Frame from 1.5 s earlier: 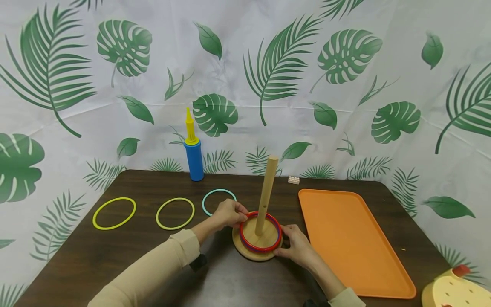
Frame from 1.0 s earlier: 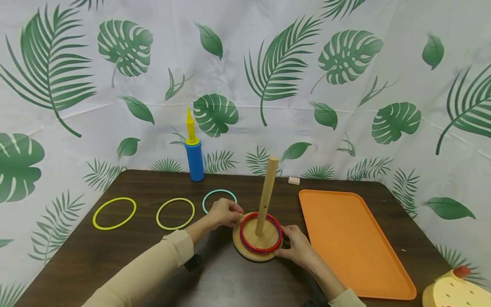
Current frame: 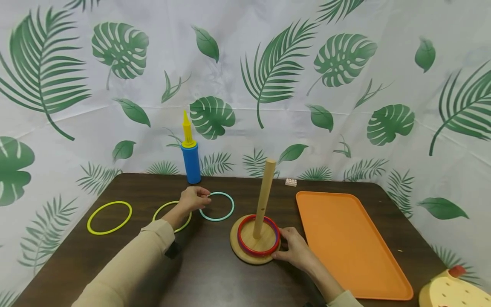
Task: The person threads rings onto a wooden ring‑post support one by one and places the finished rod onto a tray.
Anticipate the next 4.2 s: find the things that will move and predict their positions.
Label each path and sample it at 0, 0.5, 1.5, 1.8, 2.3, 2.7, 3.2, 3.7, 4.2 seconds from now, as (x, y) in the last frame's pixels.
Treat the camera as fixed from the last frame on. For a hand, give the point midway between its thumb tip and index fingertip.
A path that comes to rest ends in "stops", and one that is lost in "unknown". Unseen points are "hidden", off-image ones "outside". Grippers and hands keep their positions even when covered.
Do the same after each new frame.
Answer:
light blue ring: (217, 206) (217, 206) (217, 206) (218, 204) (216, 209) (216, 208) (216, 208) (220, 196) (223, 177)
left hand: (212, 198) (207, 195) (206, 199) (205, 198) (205, 199) (205, 201) (204, 202) (207, 195) (213, 178)

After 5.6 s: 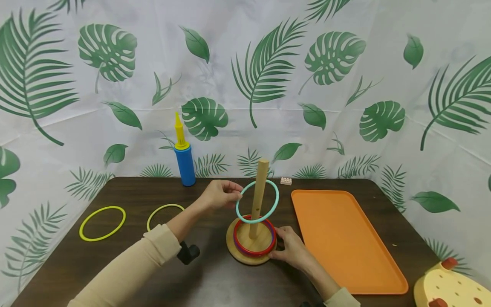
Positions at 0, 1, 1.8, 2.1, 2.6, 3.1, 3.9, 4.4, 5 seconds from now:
light blue ring: (257, 201) (254, 231) stops
left hand: (244, 194) (242, 218) (242, 220) (243, 220) (239, 217) (218, 210) (178, 203) (159, 205) (155, 212)

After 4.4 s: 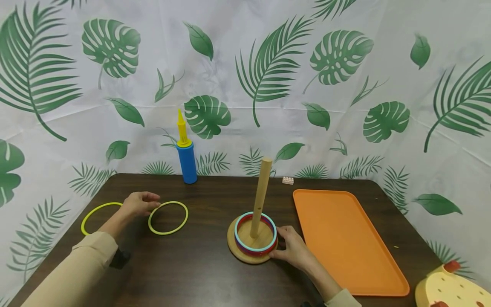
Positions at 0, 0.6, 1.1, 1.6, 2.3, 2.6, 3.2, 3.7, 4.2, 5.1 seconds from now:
pale lime green ring: (168, 217) (168, 217) (168, 217) (169, 216) (168, 215) (167, 214) (171, 214) (188, 197) (210, 182) (251, 177)
left hand: (161, 203) (157, 210) (156, 213) (155, 214) (154, 215) (153, 215) (158, 215) (178, 198) (199, 181) (235, 170)

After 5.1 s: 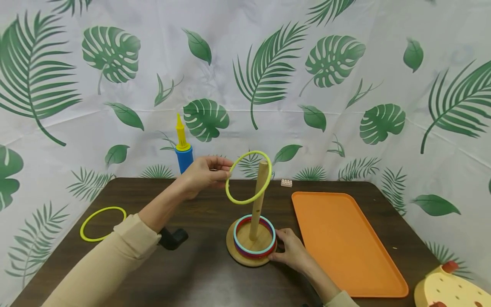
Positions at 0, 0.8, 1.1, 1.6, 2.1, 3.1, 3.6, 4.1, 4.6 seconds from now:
pale lime green ring: (249, 177) (252, 215) (254, 225) (254, 231) stops
left hand: (233, 171) (238, 207) (240, 214) (242, 218) (242, 220) (242, 220) (221, 213) (177, 206) (140, 206)

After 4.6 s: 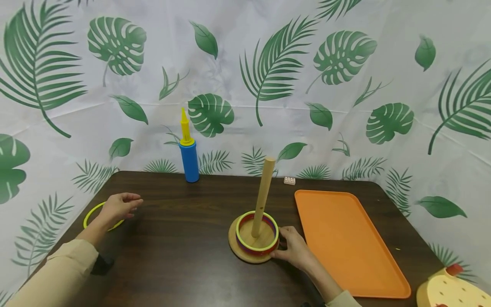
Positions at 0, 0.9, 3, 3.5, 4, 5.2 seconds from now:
bright yellow ring: (107, 217) (107, 217) hidden hidden (130, 204) (217, 169)
left hand: (144, 201) (89, 212) unknown

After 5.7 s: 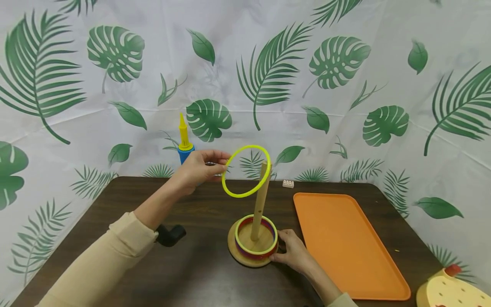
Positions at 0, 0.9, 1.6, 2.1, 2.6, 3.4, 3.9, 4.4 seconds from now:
bright yellow ring: (246, 171) (258, 210) (256, 228) (255, 232) stops
left hand: (231, 164) (245, 201) (244, 217) (244, 219) (244, 219) (244, 220) (243, 216) (260, 214)

